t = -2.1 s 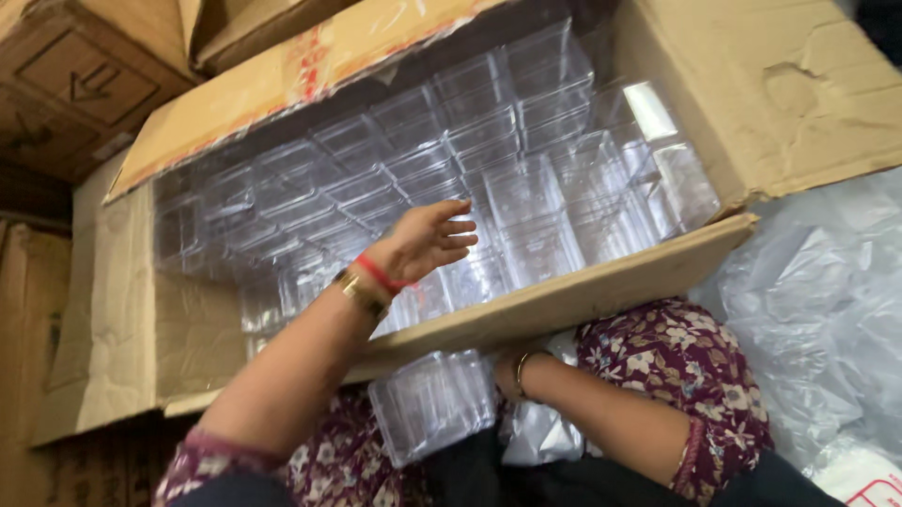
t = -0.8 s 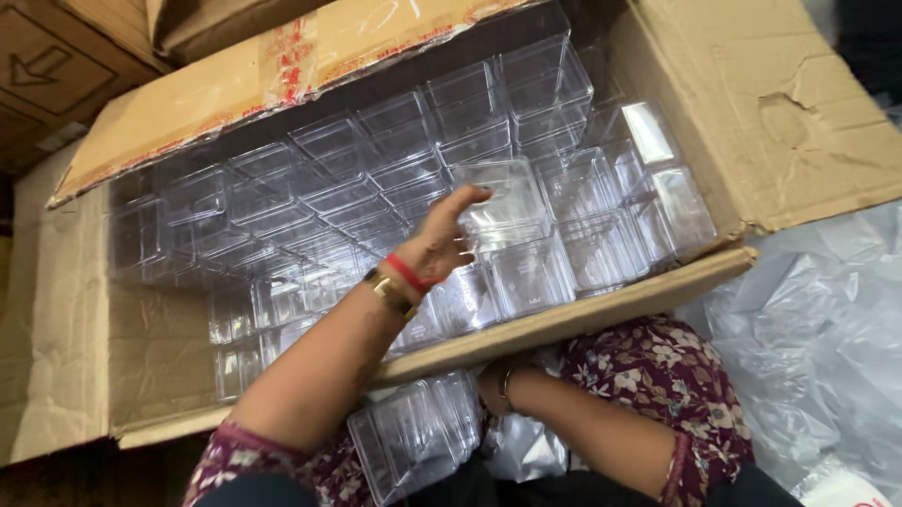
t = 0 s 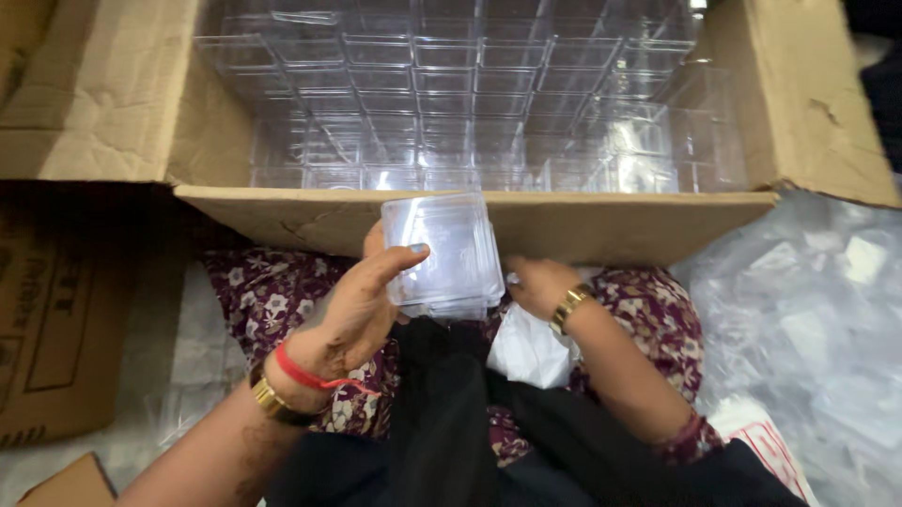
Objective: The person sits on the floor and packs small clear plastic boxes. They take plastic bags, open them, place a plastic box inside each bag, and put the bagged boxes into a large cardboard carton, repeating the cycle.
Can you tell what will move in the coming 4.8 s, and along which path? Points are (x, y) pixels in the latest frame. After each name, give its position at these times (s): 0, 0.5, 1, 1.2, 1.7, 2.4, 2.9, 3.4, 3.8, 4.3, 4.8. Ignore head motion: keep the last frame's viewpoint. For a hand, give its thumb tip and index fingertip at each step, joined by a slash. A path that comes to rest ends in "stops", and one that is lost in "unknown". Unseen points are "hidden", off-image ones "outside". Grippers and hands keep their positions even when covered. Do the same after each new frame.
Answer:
clear plastic box: (441, 249) (462, 254) (462, 254) (462, 254) (462, 254) (462, 254) (462, 254) (472, 248) (478, 245) (483, 241) (506, 463)
translucent plastic bag: (531, 348) (564, 335) (552, 450) (570, 424) (524, 421) (510, 420) (515, 430) (509, 301) (491, 301) (508, 264) (500, 423)
left hand: (417, 250)/(420, 213) (458, 396)/(412, 319) (530, 487)/(544, 432) (514, 435)/(519, 418) (513, 389)/(511, 381) (483, 376)/(485, 376) (424, 353)/(439, 373) (415, 260)/(397, 254) (407, 215)/(405, 195) (421, 230)/(423, 196) (421, 309)/(431, 306)
right hand: (512, 289)/(507, 272) (560, 319)/(561, 295) (670, 469)/(612, 427) (711, 413)/(663, 386) (546, 387)/(536, 365) (530, 375)/(521, 369) (583, 403)/(576, 417) (557, 228)/(566, 208) (546, 224)/(525, 186) (538, 203)/(523, 201) (534, 398)/(514, 331)

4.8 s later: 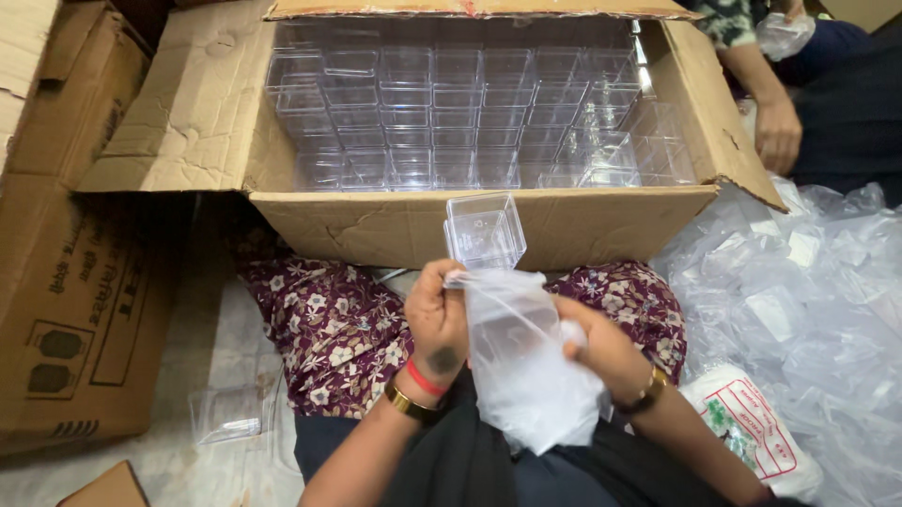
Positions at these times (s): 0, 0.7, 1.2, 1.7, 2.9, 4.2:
clear plastic box: (485, 231) (485, 231) (485, 231) (485, 231) (483, 244) (683, 311)
translucent plastic bag: hidden hidden (538, 335) (538, 372) (500, 282) (677, 317)
left hand: (457, 271)/(464, 270) (450, 344)/(432, 321) (532, 345)/(525, 333) (525, 348)/(518, 345) (437, 221)/(436, 202) (463, 323)/(458, 300)
right hand: (551, 340)/(528, 298) (810, 326)/(859, 336) (558, 332)/(549, 325) (552, 347)/(548, 343) (519, 217)/(509, 196) (721, 302)/(749, 289)

